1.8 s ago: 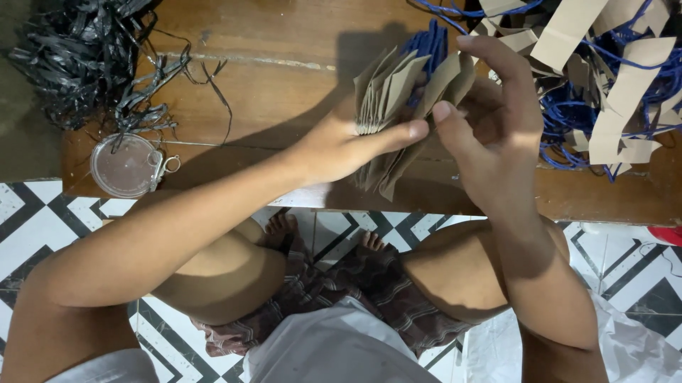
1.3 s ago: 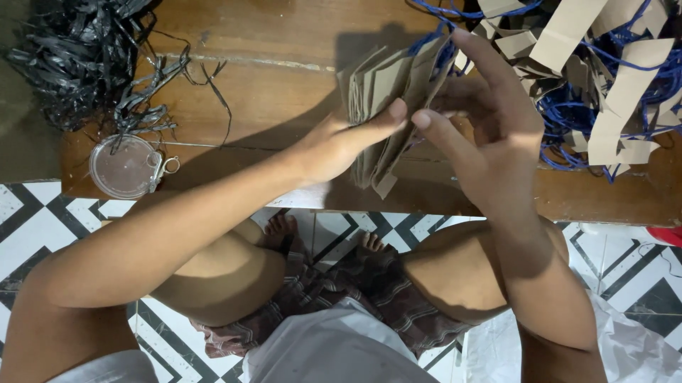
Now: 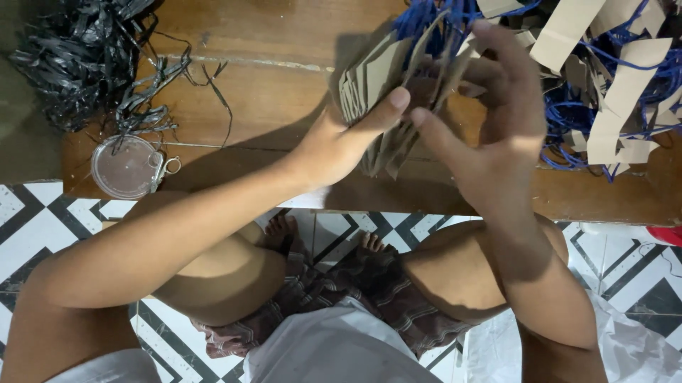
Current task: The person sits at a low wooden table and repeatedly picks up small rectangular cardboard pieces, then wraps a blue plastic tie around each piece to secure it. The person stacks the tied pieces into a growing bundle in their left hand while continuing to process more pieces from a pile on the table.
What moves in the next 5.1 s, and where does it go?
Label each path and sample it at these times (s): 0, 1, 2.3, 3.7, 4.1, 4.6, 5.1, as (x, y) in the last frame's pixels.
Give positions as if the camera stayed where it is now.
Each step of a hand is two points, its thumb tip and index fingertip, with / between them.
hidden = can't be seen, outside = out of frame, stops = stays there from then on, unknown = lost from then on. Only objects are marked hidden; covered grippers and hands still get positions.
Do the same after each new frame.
bundle of cardboard pieces with blue loops: (396, 87) (391, 89) (385, 108) (344, 65) (388, 80) (341, 80) (353, 80)
left hand: (403, 102)/(421, 59) (398, 130)/(397, 53) (407, 144)/(426, 127) (389, 74)/(381, 68) (383, 132)/(393, 81) (378, 45)/(398, 60) (377, 75)/(383, 102)
right hand: (415, 119)/(485, 32) (368, 142)/(412, 58) (408, 109)/(449, 39) (356, 170)/(404, 55) (369, 124)/(391, 57) (341, 176)/(331, 113) (342, 159)/(330, 118)

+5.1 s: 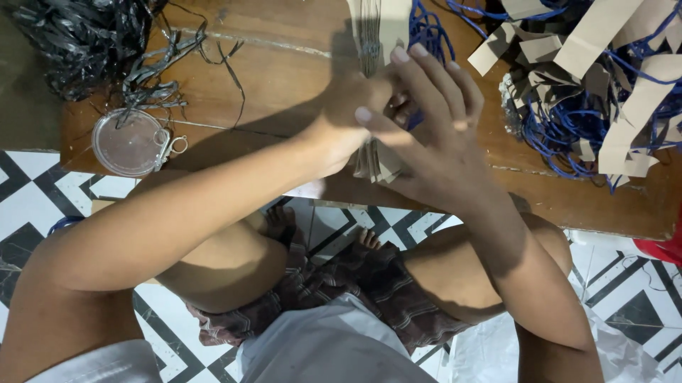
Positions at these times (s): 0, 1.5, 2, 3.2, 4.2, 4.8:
bundle of cardboard pieces with blue loops: (378, 77) (421, 97) (428, 100) (457, 119) (395, 97) (385, 101)
left hand: (403, 74)/(407, 101) (391, 128)/(396, 149) (403, 144)/(429, 106) (364, 125)/(404, 128) (413, 108)/(435, 75) (415, 99)/(441, 68)
right hand: (358, 156)/(353, 113) (388, 135)/(410, 84) (396, 136)/(426, 96) (506, 88)/(528, 75) (413, 124)/(468, 38) (448, 109)/(442, 102)

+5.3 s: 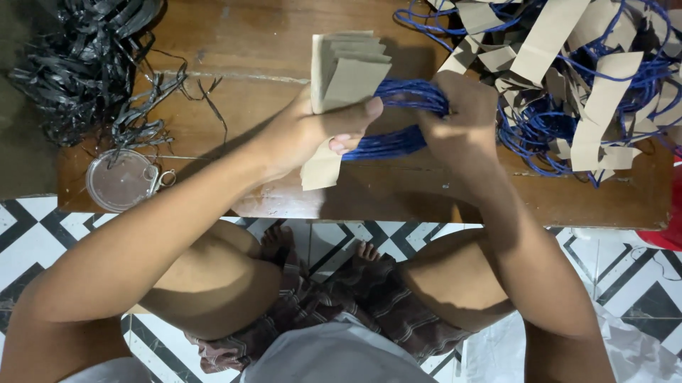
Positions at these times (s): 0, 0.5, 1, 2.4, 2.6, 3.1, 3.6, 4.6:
bundle of cardboard pieces with blue loops: (352, 109) (414, 145) (429, 149) (340, 105) (327, 96) (340, 104) (325, 96) (325, 90)
left hand: (374, 114)/(375, 112) (410, 176)/(427, 155) (406, 187)/(431, 158) (367, 105)/(360, 116) (352, 83)/(329, 111) (365, 112)/(356, 117) (352, 99)/(332, 116) (349, 82)/(321, 110)
right hand: (424, 108)/(420, 104) (422, 42)/(428, 89) (439, 27)/(420, 44) (392, 98)/(414, 41) (382, 149)/(395, 87) (415, 110)/(405, 100) (405, 122)/(420, 116) (421, 136)/(417, 90)

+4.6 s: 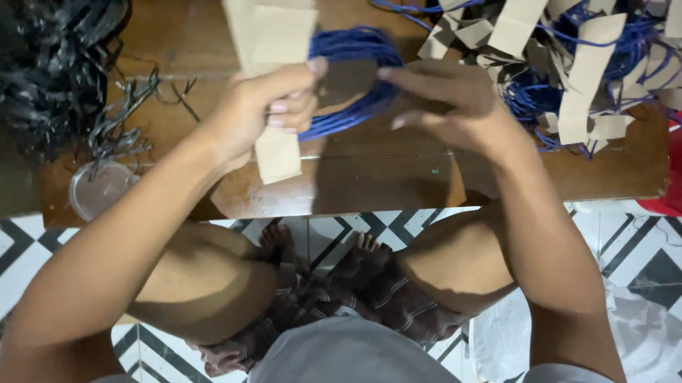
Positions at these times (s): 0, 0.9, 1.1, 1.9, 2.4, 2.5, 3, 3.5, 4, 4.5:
bundle of cardboard pieces with blue loops: (288, 80) (285, 53) (294, 47) (271, 41) (255, 28) (257, 29) (308, 33) (337, 76) (278, 47) (261, 50)
cardboard strip with blue loop: (518, 21) (492, 17) (418, 37) (349, 46) (316, 52) (318, 53) (413, 61) (347, 83) hidden hidden
left hand: (312, 69)/(286, 102) (313, 33)/(325, 47) (326, 49)/(344, 28) (324, 50)/(325, 21) (307, 23)/(309, 14) (307, 26)/(308, 10) (333, 48)/(339, 50) (375, 76)/(385, 85) outside/(269, 6) outside/(273, 3)
right hand: (399, 119)/(388, 71) (490, 36)/(496, 3) (423, 90)/(420, 63) (372, 108)/(367, 52) (386, 121)/(358, 90) (393, 114)/(361, 96) (436, 70)/(430, 69) (381, 61)/(403, 20) (326, 119)/(315, 109) (309, 137)/(339, 116)

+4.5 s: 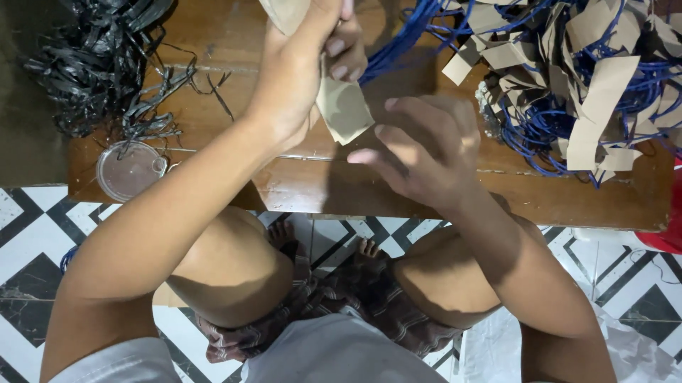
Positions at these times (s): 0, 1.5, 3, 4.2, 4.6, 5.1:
bundle of cardboard pieces with blue loops: (330, 62) (378, 96) (332, 89) (343, 70) (318, 67) (316, 64)
cardboard strip with blue loop: hidden hidden (431, 134) (407, 129) (384, 97) (380, 103)
left hand: (340, 0)/(347, 23) (391, 67)/(386, 99) (344, 65)/(346, 97) (382, 95)/(373, 79) (360, 65)/(356, 55) (358, 61)/(353, 43)
right hand: (351, 144)/(384, 128) (588, 118)/(645, 90) (438, 155)/(438, 124) (402, 129)/(416, 114) (392, 144)/(398, 100) (426, 153)/(392, 132)

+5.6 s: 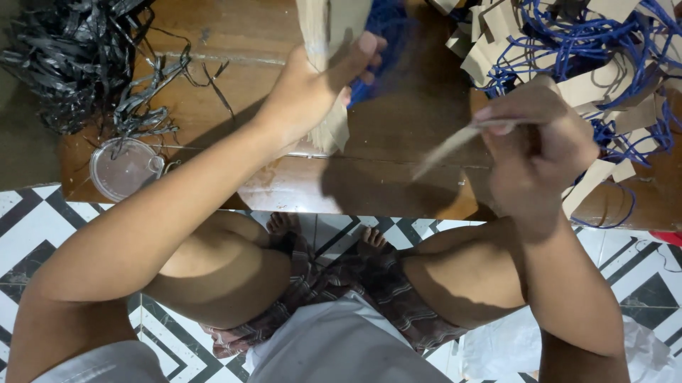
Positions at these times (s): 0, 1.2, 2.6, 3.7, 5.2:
bundle of cardboard pieces with blue loops: (336, 64) (333, 70) (413, 102) (377, 79) (364, 90)
left hand: (370, 50)/(381, 55) (340, 25)/(346, 34) (408, 154)/(416, 110) (419, 101)/(416, 71) (383, 87)/(375, 109)
right hand: (481, 110)/(480, 114) (373, 143)/(378, 132) (399, 129)/(421, 69) (377, 115)/(392, 90) (536, 78)/(555, 67)

